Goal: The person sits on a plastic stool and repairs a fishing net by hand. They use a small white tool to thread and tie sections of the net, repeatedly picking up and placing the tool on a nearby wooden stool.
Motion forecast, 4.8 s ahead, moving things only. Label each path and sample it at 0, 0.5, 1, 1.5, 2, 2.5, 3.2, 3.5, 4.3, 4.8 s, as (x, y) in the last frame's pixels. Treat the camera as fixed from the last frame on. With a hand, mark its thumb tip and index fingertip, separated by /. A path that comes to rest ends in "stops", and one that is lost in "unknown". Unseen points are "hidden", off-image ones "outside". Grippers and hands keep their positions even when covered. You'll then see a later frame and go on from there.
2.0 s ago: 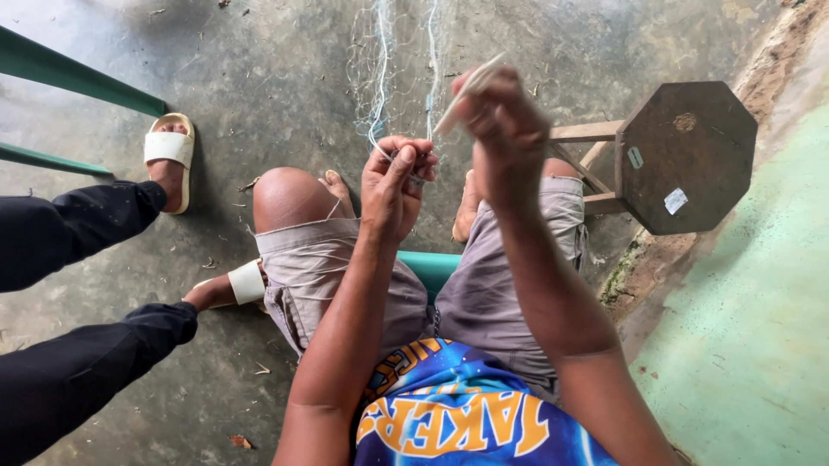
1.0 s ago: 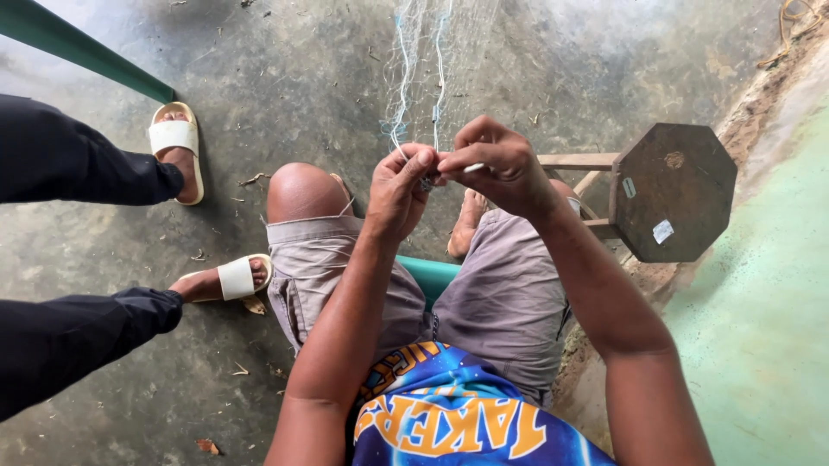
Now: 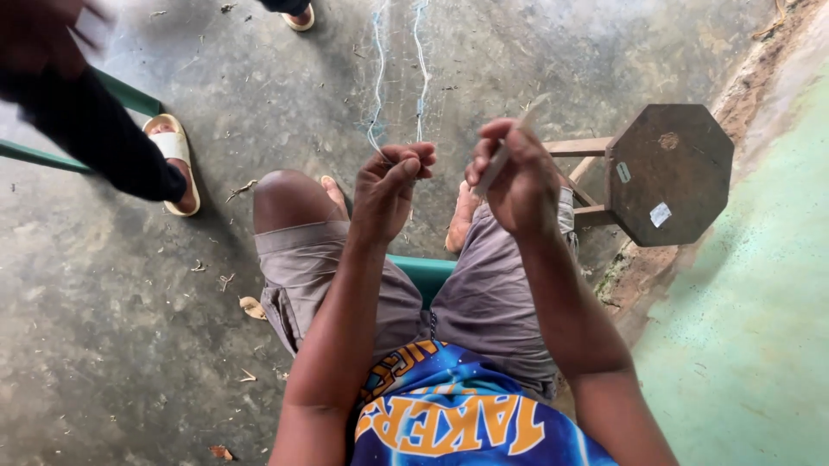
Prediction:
white netting needle: (510, 145) (427, 227) (440, 160) (504, 141) (537, 127) (560, 115) (545, 134) (551, 128) (521, 149) (531, 137)
fishing net with blue and white cords: (402, 75) (408, 75) (414, 69) (403, 71) (395, 74) (393, 76) (396, 71) (397, 71) (375, 65) (381, 62)
left hand: (415, 163)/(413, 159) (416, 165)/(410, 162) (415, 168)/(411, 164) (416, 162)/(407, 163) (410, 156)/(402, 158) (409, 156)/(402, 161) (385, 156)/(384, 161) (390, 161)/(370, 178) (368, 163)/(365, 163) (366, 169)/(362, 168)
right hand: (512, 134)/(485, 130) (434, 210)/(421, 205) (440, 171)/(441, 159) (513, 142)/(500, 132) (548, 119)/(533, 112) (567, 106)/(551, 101) (554, 128)/(542, 118) (558, 125)/(544, 115) (526, 143)/(513, 134) (538, 131)/(524, 120)

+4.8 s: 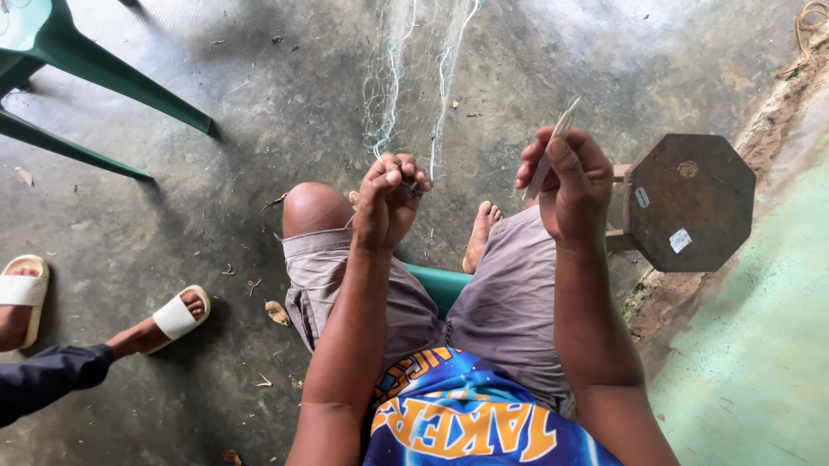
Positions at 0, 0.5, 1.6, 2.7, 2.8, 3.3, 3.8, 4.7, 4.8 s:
white netting needle: (551, 149) (534, 103) (358, 252) (445, 152) (441, 151) (430, 161) (420, 168) (415, 226) (412, 232)
fishing net with blue and white cords: (417, 80) (418, 81) (427, 84) (416, 68) (412, 64) (410, 63) (416, 61) stops
left hand: (397, 174)/(394, 173) (407, 168)/(409, 163) (408, 177)/(412, 174) (403, 173)/(405, 165) (400, 171)/(402, 165) (400, 168)/(404, 162) (405, 167)/(409, 160) (412, 168)/(414, 162) (414, 169)/(417, 163)
right hand: (557, 143)/(544, 134) (536, 94)/(520, 93) (368, 251)/(369, 248) (457, 150)/(459, 147) (452, 151)/(454, 148) (439, 156)/(441, 155) (429, 164)/(428, 160) (413, 258)/(406, 258) (409, 261)/(403, 263)

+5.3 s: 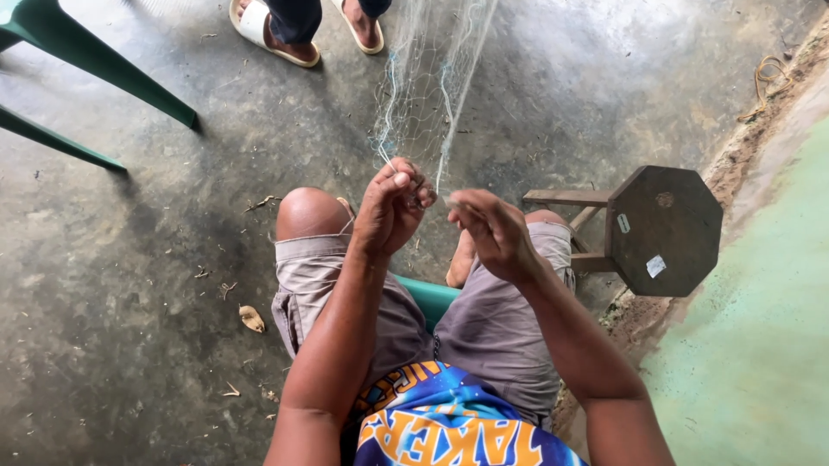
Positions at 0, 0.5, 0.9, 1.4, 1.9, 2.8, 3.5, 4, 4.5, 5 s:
white netting needle: (451, 202) (447, 174) (439, 175) (439, 182) (436, 175) (440, 182) (515, 197) (523, 227) (525, 149) (560, 118)
fishing net with blue and white cords: (425, 80) (427, 87) (427, 90) (427, 89) (426, 89) (431, 89) (439, 99) (439, 104) (434, 103) (427, 101)
left hand: (407, 179)/(410, 172) (412, 179)/(416, 173) (414, 181)/(419, 175) (410, 176)/(416, 170) (410, 175)/(416, 170) (418, 177)/(421, 171) (428, 183)/(428, 178) (432, 186)/(425, 175) (442, 194)/(427, 182) (439, 190)/(420, 183)
right hand: (462, 211)/(452, 196) (458, 183)/(449, 178) (453, 180)/(442, 176) (452, 183)/(444, 180) (448, 181)/(444, 176) (431, 194)/(426, 184) (543, 209)/(539, 197) (541, 244)/(540, 229) (537, 129)/(527, 125) (582, 94)/(568, 94)

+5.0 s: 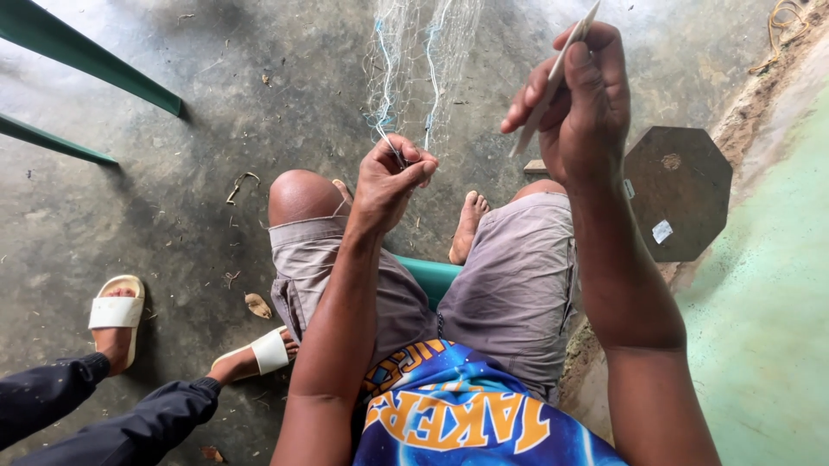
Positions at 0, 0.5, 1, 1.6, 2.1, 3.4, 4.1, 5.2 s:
white netting needle: (554, 78) (576, 75) (499, 201) (501, 221) (514, 236) (480, 239) (478, 247) (546, 231)
fishing net with blue and white cords: (413, 70) (412, 60) (372, 40) (383, 47) (405, 17) (369, 60) (359, 69) (385, 44)
left hand: (431, 165)/(412, 158) (423, 162)/(394, 161) (383, 138)/(349, 137) (369, 162)/(341, 154) (382, 131)/(354, 127) (366, 140)/(345, 139) (362, 143)/(343, 144) (364, 122)/(340, 122)
right hand: (577, 49)/(562, 50) (594, 47)/(583, 43) (494, 201)/(493, 181) (499, 221)/(499, 197) (508, 244)/(518, 221) (484, 237)/(483, 225) (481, 244)/(481, 229) (554, 221)/(536, 213)

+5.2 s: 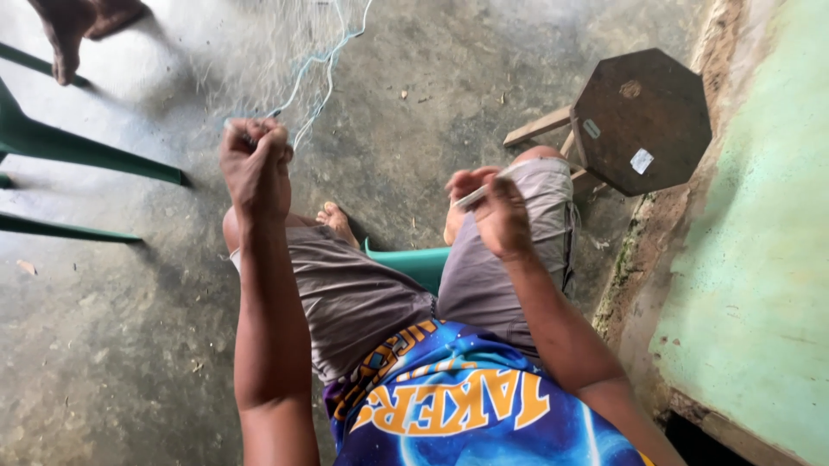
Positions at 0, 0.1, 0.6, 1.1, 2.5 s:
white netting needle: (490, 188) (543, 170) (584, 175) (572, 179) hidden
fishing net with blue and white cords: (278, 62) (284, 60) (315, 40) (304, 36) (338, 38)
left hand: (286, 134)/(262, 139) (282, 139)/(257, 146) (311, 160)/(287, 162) (333, 156)/(307, 159) (352, 159)/(327, 168)
right hand: (493, 176)/(475, 173) (557, 158)/(541, 146) (621, 153)/(601, 138) (553, 188)/(548, 181) (501, 251)/(497, 231)

